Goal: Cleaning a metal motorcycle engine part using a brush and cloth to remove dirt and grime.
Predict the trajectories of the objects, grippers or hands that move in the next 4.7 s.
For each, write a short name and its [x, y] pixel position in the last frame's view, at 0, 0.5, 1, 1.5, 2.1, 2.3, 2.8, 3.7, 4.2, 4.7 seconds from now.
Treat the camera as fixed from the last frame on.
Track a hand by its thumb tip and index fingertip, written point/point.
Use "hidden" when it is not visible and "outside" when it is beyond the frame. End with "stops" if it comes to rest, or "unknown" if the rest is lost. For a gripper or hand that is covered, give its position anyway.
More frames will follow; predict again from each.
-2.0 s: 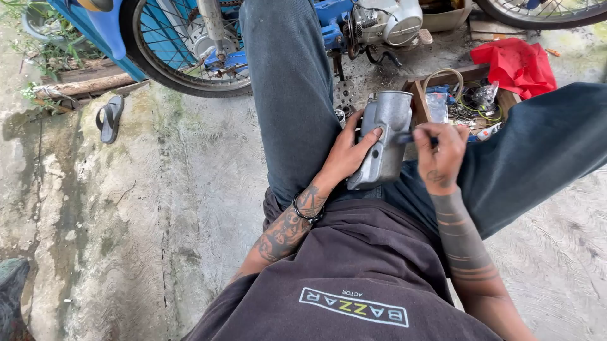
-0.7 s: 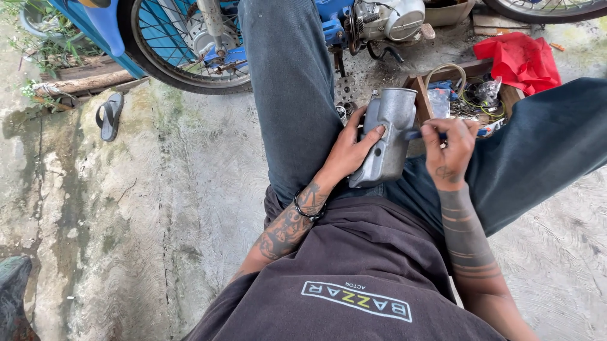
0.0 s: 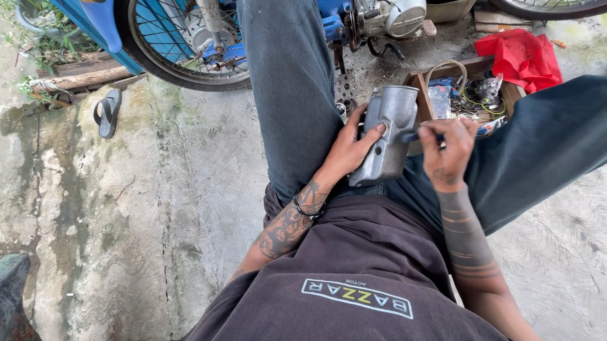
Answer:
small blue brush: [423, 135] [415, 143] [432, 131] [412, 146] [418, 143] [417, 144] [418, 137] [430, 142] stops
right hand: [420, 126]/[425, 127] [403, 130]/[408, 131] [428, 120]/[431, 121] [399, 133]/[402, 135] [407, 130]/[408, 132] [408, 131]/[405, 132] [410, 126]/[408, 129] [411, 129]/[413, 129] [417, 123]/[418, 123] [414, 127]/[414, 128]

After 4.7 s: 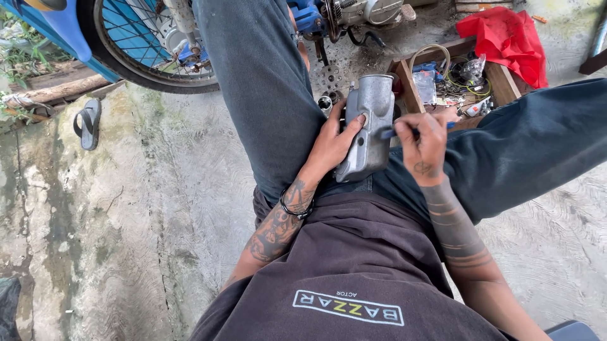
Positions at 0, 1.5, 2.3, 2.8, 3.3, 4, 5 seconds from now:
small blue brush: [415, 130] [409, 133] [417, 127] [425, 124] [410, 142] [406, 144] [426, 131]
right hand: [397, 120]/[398, 120] [394, 124]/[396, 128] [409, 117]/[409, 122] [418, 109]/[413, 119] [385, 137]/[387, 139] [393, 134]/[395, 135] [412, 118]/[412, 123]

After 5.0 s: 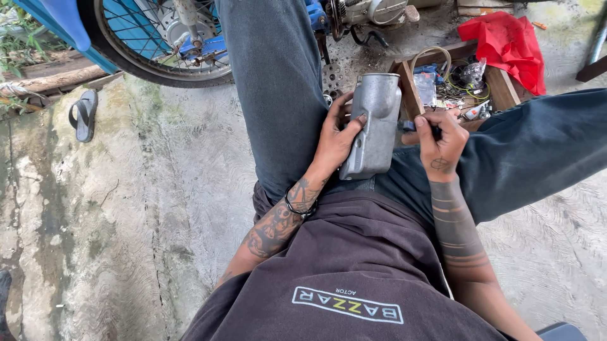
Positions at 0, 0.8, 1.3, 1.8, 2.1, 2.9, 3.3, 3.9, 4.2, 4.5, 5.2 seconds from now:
left hand: [364, 117]/[354, 93] [351, 116]/[353, 92] [359, 114]/[357, 95] stops
right hand: [418, 115]/[417, 119] [418, 122]/[417, 125] [409, 120]/[403, 123] [425, 114]/[417, 119] [415, 117]/[411, 117] [425, 115]/[424, 115] [418, 125]/[415, 124] [422, 122]/[425, 133] [414, 133]/[423, 138] [413, 131]/[426, 130] [412, 130]/[424, 132]

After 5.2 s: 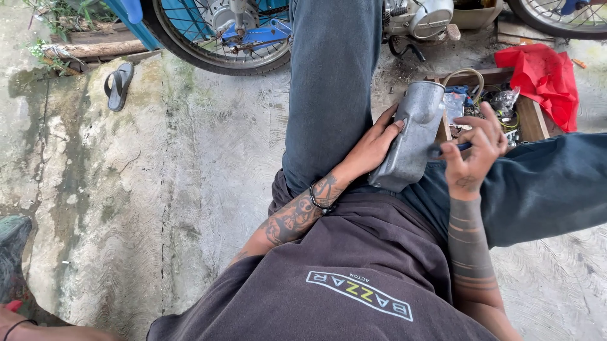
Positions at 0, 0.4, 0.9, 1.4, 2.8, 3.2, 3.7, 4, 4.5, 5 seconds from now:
right hand: [446, 143]/[455, 147] [436, 148]/[461, 150] [432, 164]/[452, 155] [445, 143]/[456, 150] [450, 142]/[456, 148] [452, 145]/[464, 153] [440, 148]/[451, 153] [439, 153]/[452, 154] [450, 153]/[463, 151] [449, 141]/[458, 151]

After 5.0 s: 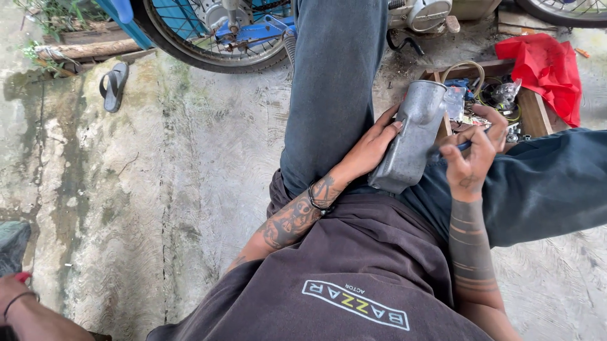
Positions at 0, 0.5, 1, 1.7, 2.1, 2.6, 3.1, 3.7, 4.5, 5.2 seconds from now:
small blue brush: [459, 148] [468, 157] [452, 149] [461, 145] [463, 144] [451, 152] [464, 143] [461, 143] [456, 153] [455, 152]
right hand: [446, 141]/[455, 149] [457, 153]/[467, 151] [437, 150]/[448, 146] [449, 142]/[458, 143] [452, 139]/[461, 146] [438, 152]/[448, 152] [456, 138]/[464, 145] [454, 137]/[459, 145] [445, 152]/[451, 155] [442, 149]/[449, 153]

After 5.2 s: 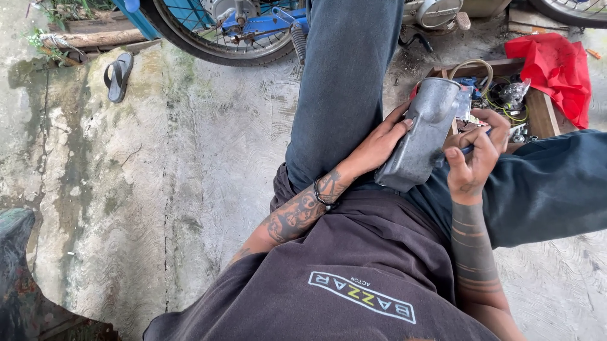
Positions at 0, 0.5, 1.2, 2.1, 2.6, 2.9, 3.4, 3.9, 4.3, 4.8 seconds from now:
small blue brush: [465, 151] [475, 144] [473, 147] [473, 143] [470, 150] [477, 149] [472, 145] [484, 147] [475, 149] [477, 141]
right hand: [452, 147]/[458, 152] [467, 137]/[465, 143] [465, 141]/[457, 141] [466, 136]/[468, 145] [461, 147]/[460, 149] [471, 143]/[467, 148] [465, 140]/[467, 144] [477, 140]/[465, 139] [467, 142]/[463, 149] [463, 128]/[473, 139]

